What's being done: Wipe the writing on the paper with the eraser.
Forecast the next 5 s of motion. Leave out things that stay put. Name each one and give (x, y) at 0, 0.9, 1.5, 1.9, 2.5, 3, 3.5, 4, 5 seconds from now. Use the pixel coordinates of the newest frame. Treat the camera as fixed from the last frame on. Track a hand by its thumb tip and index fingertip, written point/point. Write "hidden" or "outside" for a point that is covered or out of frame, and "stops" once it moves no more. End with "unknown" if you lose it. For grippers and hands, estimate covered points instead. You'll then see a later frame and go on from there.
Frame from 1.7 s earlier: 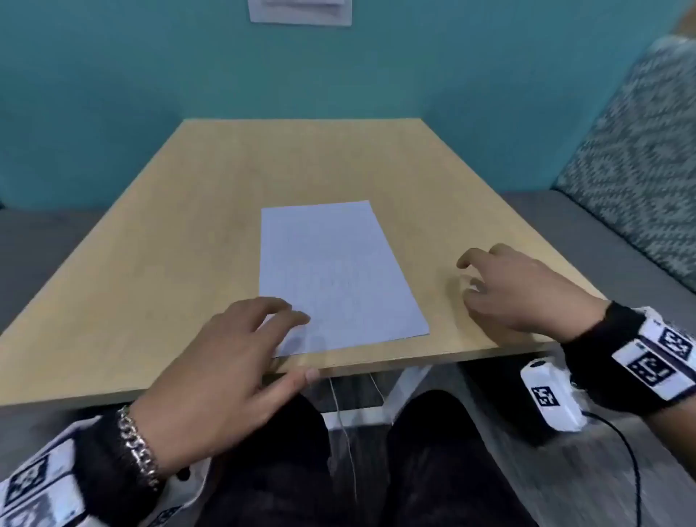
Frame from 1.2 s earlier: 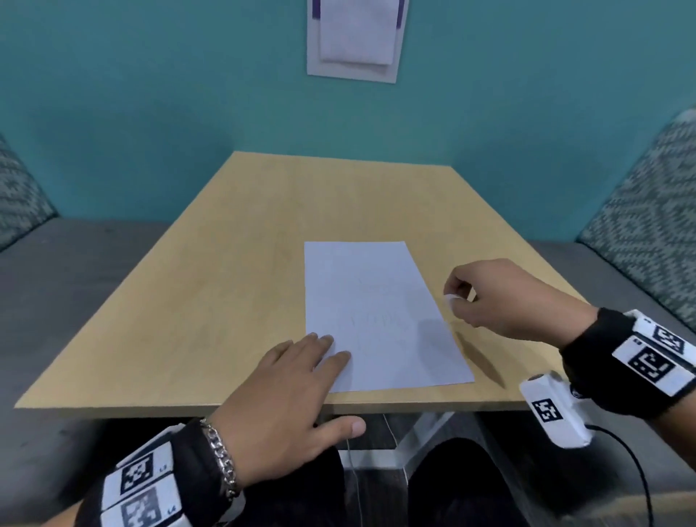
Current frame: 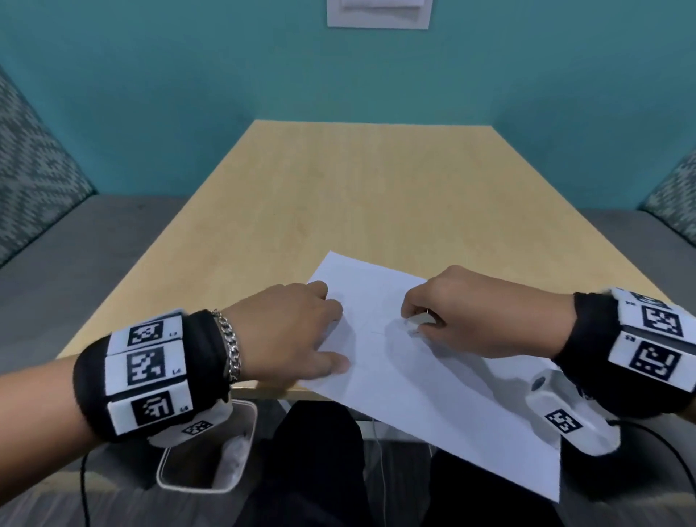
white sheet of paper: (435, 364) (410, 327) (410, 329) (411, 330) (419, 363) (416, 362) (416, 364) (413, 390) (403, 392)
small white eraser: (416, 322) (369, 343) (377, 323) (375, 333) (379, 327) (372, 335) (363, 380) (405, 326) (365, 352)
left hand: (346, 367)/(324, 333) (332, 378)/(348, 292) (334, 380)/(349, 293) (332, 381)/(349, 294) (337, 385)/(359, 293) (336, 385)/(359, 292) (336, 384)/(356, 291) (342, 378)/(359, 303) (333, 388)/(348, 286)
right hand: (418, 323)/(408, 323) (377, 342)/(359, 336) (378, 322)/(367, 316) (382, 327)/(371, 321) (384, 326)/(371, 321) (379, 339)/(367, 333) (363, 385)/(351, 378) (411, 329)/(402, 321) (370, 354)/(356, 351)

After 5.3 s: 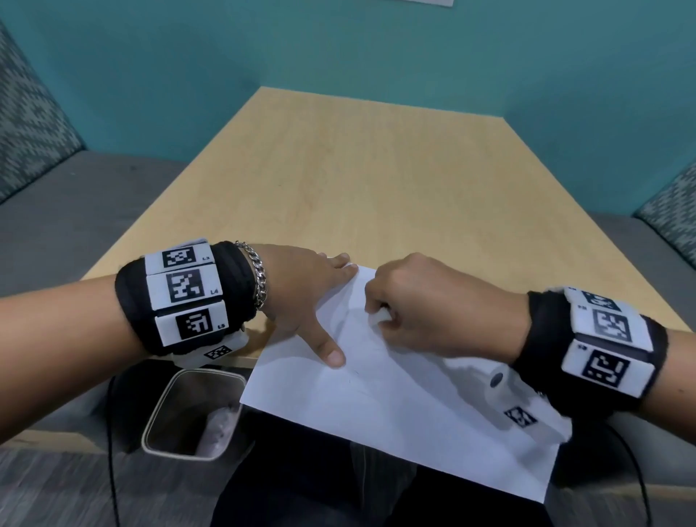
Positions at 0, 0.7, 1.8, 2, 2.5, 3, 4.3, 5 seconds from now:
white sheet of paper: (407, 372) (402, 375) (405, 376) (404, 373) (365, 366) (347, 368) (345, 370) (381, 368)
small white eraser: (378, 316) (409, 301) (391, 288) (388, 298) (433, 321) (426, 299) (420, 292) (427, 300)
left hand: (337, 362)/(355, 261) (358, 363)/(358, 282) (358, 359)/(355, 259) (358, 359)/(355, 260) (341, 301)/(370, 265) (364, 346)/(381, 267) (364, 345)/(381, 264) (338, 356)/(369, 268)
right hand: (382, 319)/(370, 313) (422, 307)/(405, 299) (395, 292)/(385, 288) (396, 300)/(384, 299) (435, 322)/(428, 316) (435, 303)/(421, 296) (430, 296)/(429, 300) (434, 303)/(427, 299)

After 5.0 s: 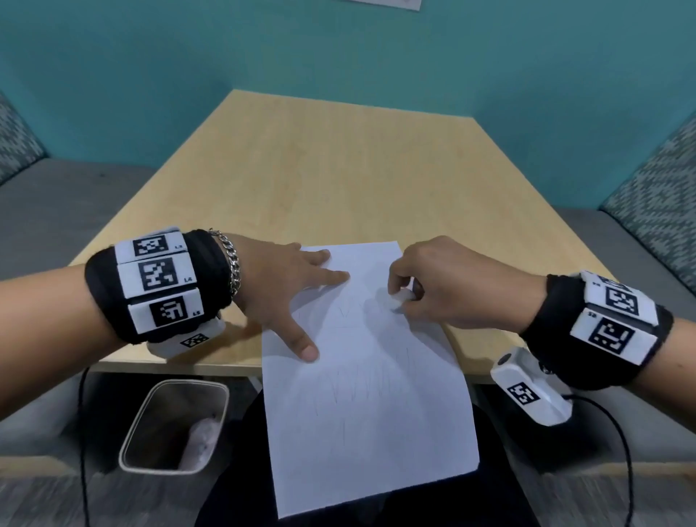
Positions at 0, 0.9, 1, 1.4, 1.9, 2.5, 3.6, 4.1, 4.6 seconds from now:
white sheet of paper: (359, 367) (361, 367) (359, 366) (360, 369) (359, 367) (360, 368) (376, 365) stops
small white eraser: (401, 298) (403, 299) (401, 307) (386, 310) (387, 285) (393, 295) (379, 283) (371, 307) (383, 281)
right hand: (408, 301)/(401, 297) (410, 300)/(407, 300) (412, 311)/(406, 312) (394, 315)/(387, 312) (396, 294)/(390, 291) (401, 299)/(391, 295) (388, 285)/(386, 285) (379, 309)/(370, 311) (394, 281)/(384, 286)

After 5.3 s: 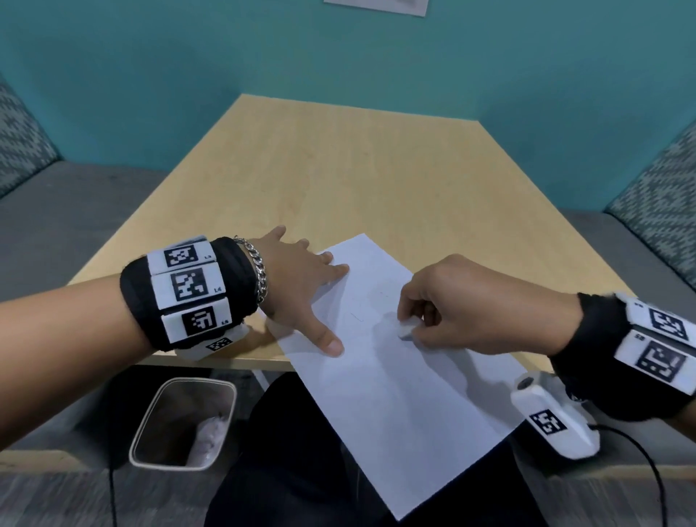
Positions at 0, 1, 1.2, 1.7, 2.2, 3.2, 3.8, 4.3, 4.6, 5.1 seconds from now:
white sheet of paper: (395, 364) (412, 334) (413, 333) (412, 334) (412, 334) (419, 348) stops
small white eraser: (408, 327) (399, 288) (388, 299) (379, 304) (399, 289) (427, 306) (401, 316) (399, 298) (398, 299) (414, 329)
left hand: (343, 348)/(346, 265) (322, 358)/(356, 264) (321, 357)/(353, 261) (321, 360)/(359, 265) (321, 360)/(356, 264) (316, 330)/(362, 259) (325, 342)/(364, 271) (326, 346)/(368, 273) (327, 346)/(368, 274) (333, 345)/(369, 272)
right hand: (410, 330)/(402, 319) (405, 294)/(398, 288) (393, 303)/(387, 299) (385, 310)/(378, 307) (403, 294)/(396, 288) (437, 309)/(433, 309) (410, 319)/(401, 318) (408, 303)/(403, 302) (407, 303)/(401, 304) (421, 333)/(426, 334)

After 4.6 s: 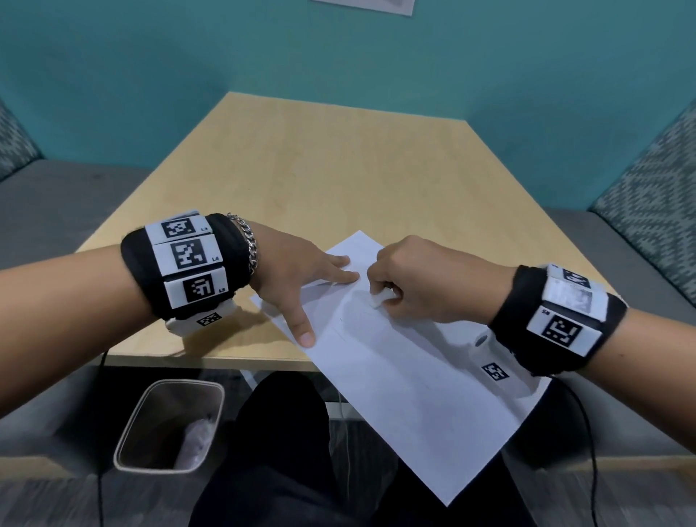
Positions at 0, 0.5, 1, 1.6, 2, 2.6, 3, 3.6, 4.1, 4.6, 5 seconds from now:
white sheet of paper: (408, 348) (405, 346) (398, 301) (400, 303) (400, 303) (398, 302) (401, 303) (417, 322) stops
small white eraser: (382, 297) (397, 326) (418, 292) (396, 287) (389, 288) (391, 286) (391, 295) (422, 301) (394, 312) (396, 308) (382, 331)
left hand: (311, 344)/(354, 272) (317, 342)/(354, 269) (333, 338)/(355, 275) (329, 340)/(360, 265) (329, 342)/(359, 265) (330, 343)/(360, 265) (328, 340)/(360, 265) (333, 335)/(353, 259) (331, 348)/(366, 268) stops
right hand: (391, 300)/(385, 302) (404, 329)/(410, 330) (427, 293)/(430, 298) (400, 293)/(400, 292) (393, 292)/(391, 293) (399, 289)/(399, 291) (401, 296)/(400, 301) (431, 299)/(430, 308) (402, 315)/(399, 317) (404, 313)/(401, 312) (388, 335)/(392, 337)

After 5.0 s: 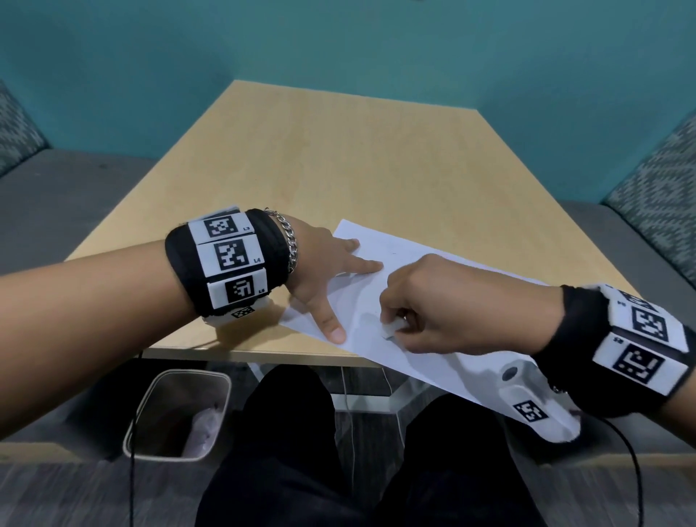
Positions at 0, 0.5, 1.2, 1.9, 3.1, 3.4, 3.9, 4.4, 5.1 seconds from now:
white sheet of paper: (426, 317) (425, 318) (427, 319) (440, 347) (438, 347) (439, 348) (414, 315) stops
small white eraser: (393, 326) (400, 298) (403, 317) (395, 293) (373, 306) (382, 314) (441, 322) (393, 324) (397, 315)
left hand: (341, 342)/(377, 260) (341, 343)/(378, 261) (341, 342)/(378, 260) (342, 304)/(364, 257) (345, 309)/(364, 260) (345, 307)/(362, 258) (355, 331)/(364, 262) (348, 344)/(376, 257) (346, 346)/(375, 255)
right hand: (399, 330)/(402, 332) (409, 303)/(407, 305) (411, 320)/(408, 322) (403, 297)/(392, 289) (382, 309)/(373, 308) (395, 313)/(379, 313) (447, 324)/(435, 315) (398, 330)/(387, 321) (402, 322)/(395, 317)

